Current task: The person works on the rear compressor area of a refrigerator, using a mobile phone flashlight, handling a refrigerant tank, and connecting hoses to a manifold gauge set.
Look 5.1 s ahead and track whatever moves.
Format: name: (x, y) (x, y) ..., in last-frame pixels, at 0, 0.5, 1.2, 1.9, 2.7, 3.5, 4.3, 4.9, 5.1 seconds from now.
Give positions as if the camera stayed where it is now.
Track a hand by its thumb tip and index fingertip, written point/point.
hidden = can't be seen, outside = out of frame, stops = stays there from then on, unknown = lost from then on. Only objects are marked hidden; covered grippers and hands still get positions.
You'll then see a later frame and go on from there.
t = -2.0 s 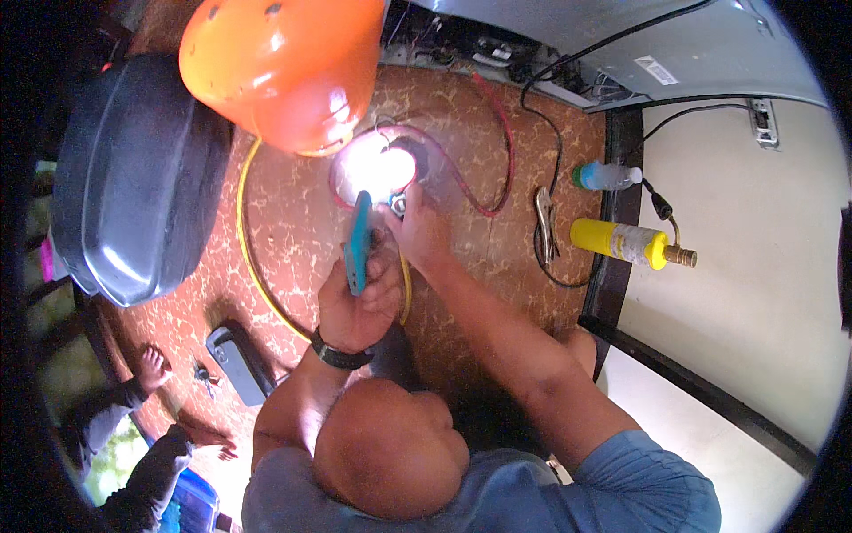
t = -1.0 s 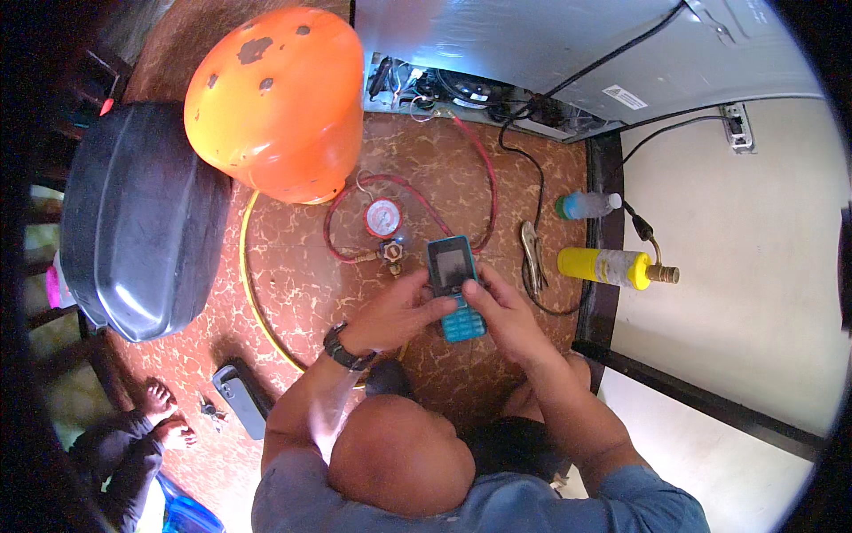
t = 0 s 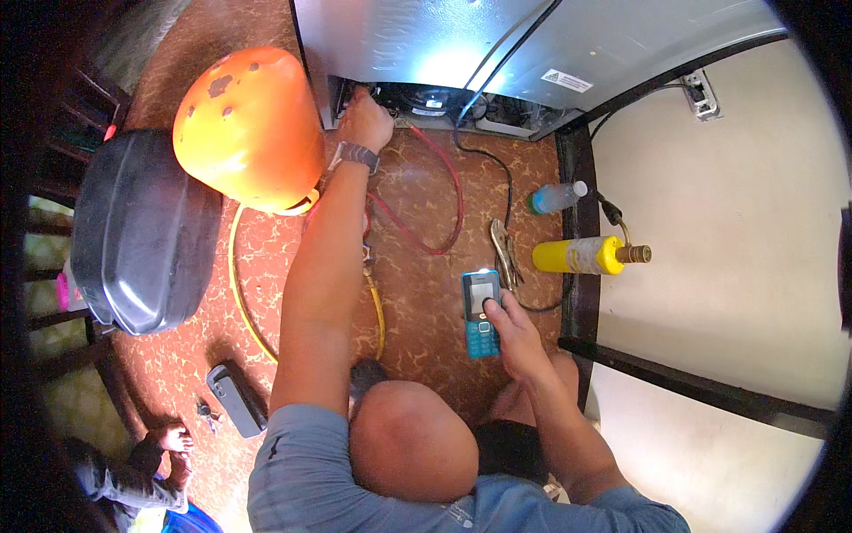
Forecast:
teal keypad mobile phone: (482, 313) (462, 336) (437, 332) (433, 331) (426, 343) stops
red charging hose: (421, 245) (421, 245) (421, 245) (421, 245) (449, 238) (422, 240) stops
left hand: (378, 109)/(366, 97) (379, 112)/(366, 91) (369, 263)/(358, 242) (295, 234)/(289, 225) (322, 245)/(316, 232) (334, 245)/(331, 235) (353, 269)/(347, 252) stops
right hand: (488, 304)/(481, 291) (466, 323)/(462, 321) (431, 349)/(447, 314) (433, 339)/(450, 311) (372, 205)/(378, 183) (355, 137)/(365, 105) (366, 269)/(362, 240) (365, 266)/(363, 241) (373, 268)/(371, 246)

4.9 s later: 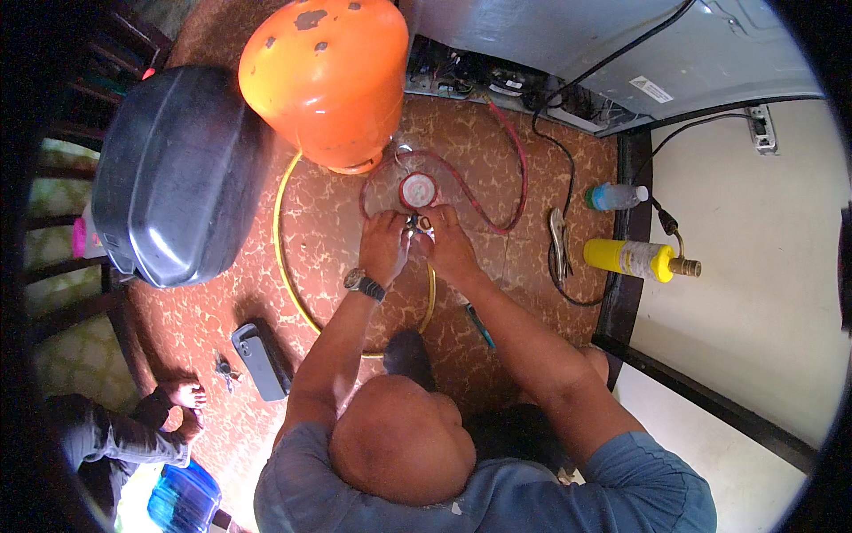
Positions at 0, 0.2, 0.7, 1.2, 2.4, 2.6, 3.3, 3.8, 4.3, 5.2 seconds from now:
manifold gauge with red dial: (419, 200) (428, 203) (436, 211) (427, 208) (422, 211) stops
left hand: (407, 234)/(405, 219) (407, 238)/(404, 218) (419, 247)/(415, 234) (415, 244)/(409, 230) (415, 237)/(405, 243) (414, 239)/(404, 237) (415, 238)/(407, 239) (414, 239)/(405, 240) stops
right hand: (423, 236)/(425, 210) (430, 239)/(431, 216) (445, 252)/(444, 226) (440, 245)/(445, 233) (429, 251)/(440, 246) stops

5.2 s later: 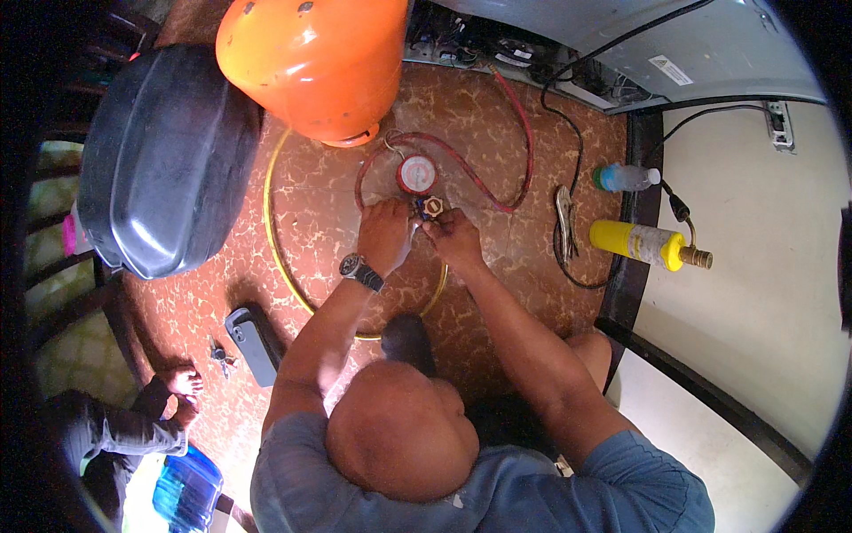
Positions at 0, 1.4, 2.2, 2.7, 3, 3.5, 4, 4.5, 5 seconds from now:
yellow charging hose: (296, 293) (295, 292) (291, 275) stops
right hand: (425, 226)/(439, 224) (435, 218)/(432, 227) (440, 61)/(452, 33) (439, 69)/(453, 35) (440, 64)/(437, 56) (428, 27)/(436, 34) (433, 23)/(434, 28) (471, 36)/(485, 32) (500, 51)/(525, 37)

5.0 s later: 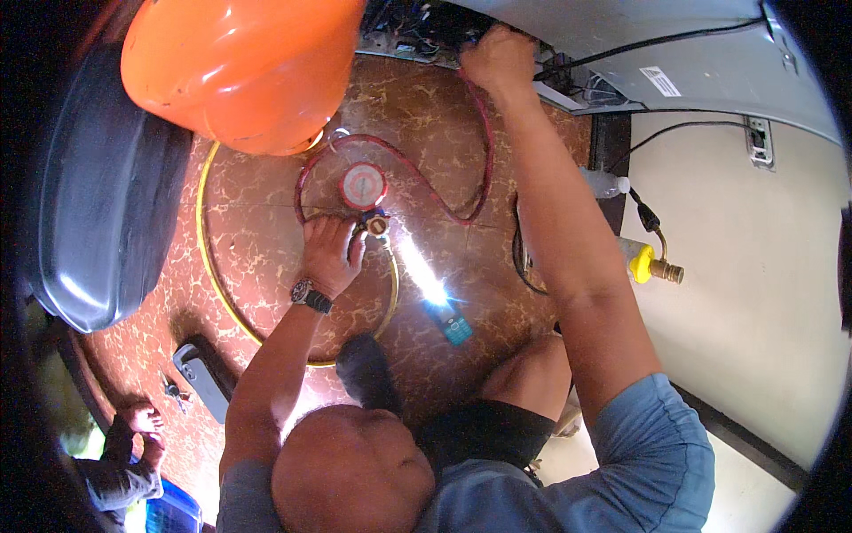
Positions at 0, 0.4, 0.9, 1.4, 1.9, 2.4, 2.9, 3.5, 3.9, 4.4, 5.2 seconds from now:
right hand: (463, 43)/(493, 28) (549, 83)/(542, 79) (543, 70)/(541, 75) (517, 75)/(520, 73) (508, 79)/(525, 75) (510, 80)/(526, 74) (507, 74)/(515, 70) stops

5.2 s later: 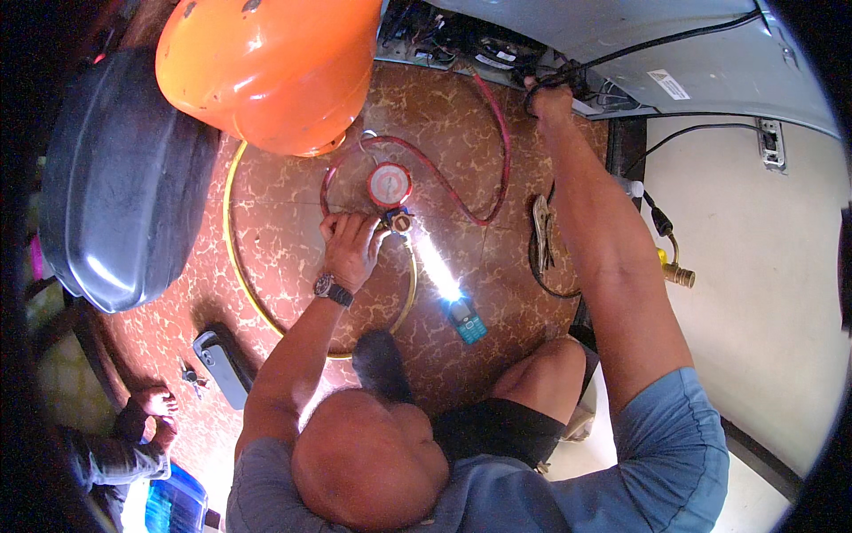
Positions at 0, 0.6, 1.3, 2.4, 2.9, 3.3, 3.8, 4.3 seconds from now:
right hand: (524, 77)/(534, 74) (536, 80)/(532, 81) (542, 82)/(531, 86) (437, 278)/(440, 263) (405, 229)/(417, 213) (404, 230)/(413, 214) (420, 286)/(429, 258) (424, 332)/(425, 311)

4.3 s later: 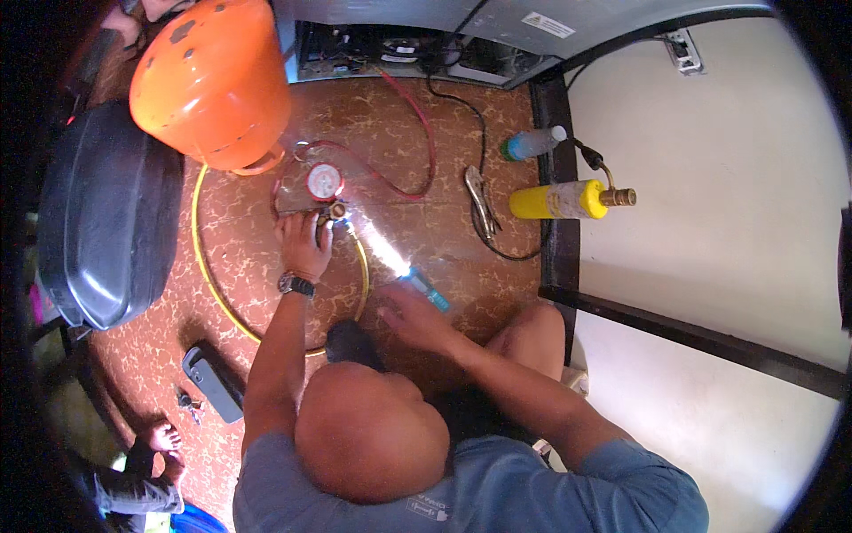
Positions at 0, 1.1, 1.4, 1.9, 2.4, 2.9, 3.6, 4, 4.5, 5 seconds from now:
orange refrigerant tank: (213, 83) (213, 83) (213, 83) (213, 83) (213, 83) (213, 83) (198, 85) (122, 122) (141, 145) (170, 122)
left hand: (326, 225)/(316, 210) (326, 227)/(317, 212) (328, 227)/(318, 213) (328, 227)/(323, 214) (329, 228)/(321, 211) (290, 216)/(270, 196) (169, 147)/(191, 120) (139, 153)/(173, 108) (181, 179)/(227, 129) (188, 167)/(235, 122)
right hand: (383, 312)/(382, 293) (368, 312)/(369, 304) (376, 310)/(375, 302) (375, 317)/(374, 310) (365, 324)/(364, 304) (358, 310)/(360, 293) (282, 63)/(285, 68) (259, 138)/(242, 44) (298, 103)/(232, 35) (174, 50)/(180, 54)

